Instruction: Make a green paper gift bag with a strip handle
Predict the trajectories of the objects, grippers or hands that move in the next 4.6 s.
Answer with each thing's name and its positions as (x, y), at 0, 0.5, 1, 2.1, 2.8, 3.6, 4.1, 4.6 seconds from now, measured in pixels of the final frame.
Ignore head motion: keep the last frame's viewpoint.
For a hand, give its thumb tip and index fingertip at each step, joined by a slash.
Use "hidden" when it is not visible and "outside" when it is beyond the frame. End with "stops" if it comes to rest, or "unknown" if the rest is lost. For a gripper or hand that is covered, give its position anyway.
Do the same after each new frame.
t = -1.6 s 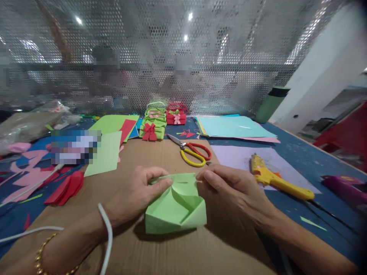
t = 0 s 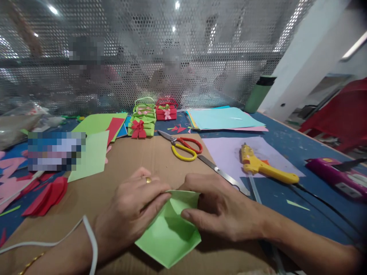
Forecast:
light green folded paper bag: (170, 229) (183, 176) (190, 177) (186, 180) (185, 177) (175, 175) (171, 175) (172, 173)
left hand: (167, 194)/(171, 200) (157, 180)/(162, 162) (185, 200)/(187, 197) (187, 202)/(187, 218) (186, 203)/(189, 208) (183, 209)/(196, 200) (174, 202)/(193, 184) (175, 201)/(186, 185)
right hand: (184, 212)/(182, 207) (205, 166)/(213, 186) (209, 165)/(225, 186) (200, 163)/(201, 181) (200, 165)/(204, 184) (192, 176)/(198, 196) (188, 180)/(192, 197) (190, 179)/(200, 196)

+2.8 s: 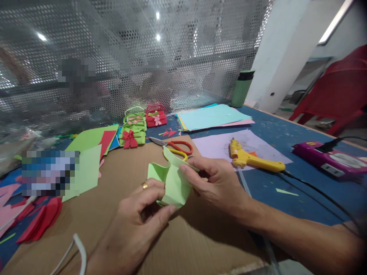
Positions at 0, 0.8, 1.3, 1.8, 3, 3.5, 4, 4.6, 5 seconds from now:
light green folded paper bag: (171, 180) (160, 179) (156, 180) (156, 178) (158, 209) (156, 204) (160, 192) (159, 193) (151, 198)
left hand: (174, 205)/(177, 210) (171, 212)/(181, 200) (159, 206)/(177, 185) (158, 205)/(168, 187) (128, 217)/(141, 209) (134, 223)/(144, 206) (137, 194)/(137, 201) (140, 186)/(140, 196) (142, 194)/(141, 206)
right hand: (183, 166)/(189, 184) (175, 178)/(183, 197) (171, 182)/(178, 198) (173, 181)/(186, 196) (173, 184)/(173, 192) unknown

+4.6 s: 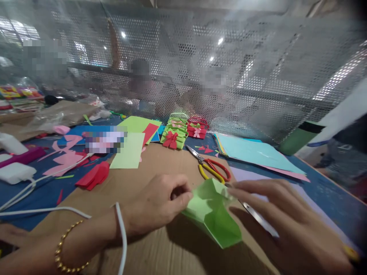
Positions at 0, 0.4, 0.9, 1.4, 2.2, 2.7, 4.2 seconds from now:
light green folded paper bag: (212, 212) (210, 215) (210, 213) (218, 225) (223, 228) (221, 235) (230, 232)
left hand: (191, 194)/(188, 204) (196, 204)/(192, 215) (195, 205)/(190, 215) (194, 204)/(190, 216) (203, 214)/(197, 221) (194, 217)/(187, 226) (207, 232)/(207, 223)
right hand: (238, 204)/(226, 195) (219, 222)/(203, 227) (227, 231)/(205, 226) (234, 206)/(222, 198) (229, 200)/(226, 211) (221, 205)/(224, 221) (233, 214)/(230, 217)

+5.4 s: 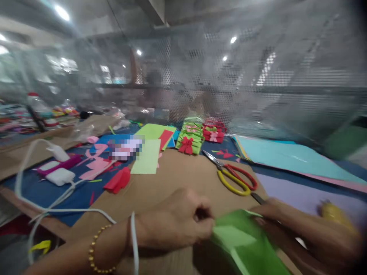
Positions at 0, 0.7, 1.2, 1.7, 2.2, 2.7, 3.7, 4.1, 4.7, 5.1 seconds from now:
light green folded paper bag: (247, 244) outside outside outside outside outside outside (261, 269) (261, 272) (257, 273)
left hand: (211, 227)/(215, 236) (211, 245)/(200, 251) (218, 255)/(202, 261) (217, 250)/(214, 265) (213, 256)/(213, 274) (211, 252)/(208, 268) (214, 256)/(217, 267) (232, 262)/(223, 247) (240, 269)/(223, 245) (247, 260)/(223, 246)
right hand: (253, 218)/(244, 221) (251, 230)/(245, 241) (242, 238)/(240, 251) (238, 269)/(227, 243) (238, 263)/(229, 247) (244, 272)/(225, 235) (265, 258)/(268, 262) (270, 244)/(275, 259) (263, 242)/(271, 259) (261, 246)/(265, 260)

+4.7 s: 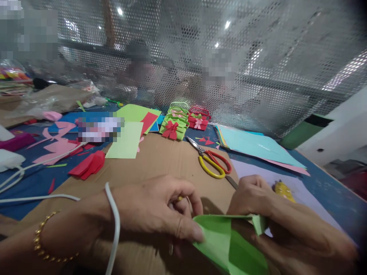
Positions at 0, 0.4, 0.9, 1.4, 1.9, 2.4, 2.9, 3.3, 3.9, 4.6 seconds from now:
light green folded paper bag: (231, 244) (228, 246) (226, 237) (230, 235) (227, 238) (218, 238) (197, 168) (198, 172) stops
left hand: (213, 244)/(199, 223) (222, 238)/(199, 224) (214, 262)/(218, 215) (197, 199)/(191, 212) (181, 206)/(174, 218) (190, 205)/(178, 221) (178, 166)/(174, 181) (187, 173)/(182, 188) stops
right hand: (235, 218)/(240, 231) (234, 222)/(235, 233) (231, 212)/(227, 219) (235, 207)/(236, 217) (228, 209)/(228, 220) (215, 216)/(212, 199) (204, 197)/(196, 186) (187, 187)/(192, 200) (188, 194)/(187, 202) (184, 194)/(181, 200)

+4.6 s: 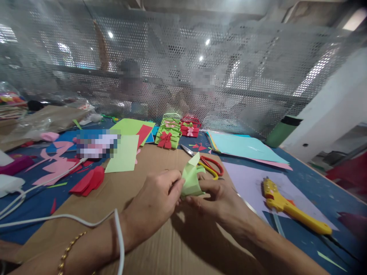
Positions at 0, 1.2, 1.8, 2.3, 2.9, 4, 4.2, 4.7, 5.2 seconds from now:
light green folded paper bag: (192, 178) (188, 172) (192, 172) (195, 175) (190, 162) (190, 168) (191, 169) (189, 174) (193, 186)
left hand: (182, 180)/(179, 194) (179, 183)/(179, 189) (187, 180)/(191, 177) (192, 178)/(190, 174) (185, 161)/(183, 157) (188, 165)/(183, 160) (187, 165)/(184, 164) (190, 168)/(187, 163) (194, 181)/(192, 176)
right hand: (180, 196)/(178, 203) (191, 195)/(189, 191) (208, 184)/(204, 187) (214, 179)/(208, 176) (206, 181)/(203, 171) (204, 179)/(203, 186) (205, 177)/(203, 184) (201, 185)/(197, 189) (202, 181)/(200, 185)

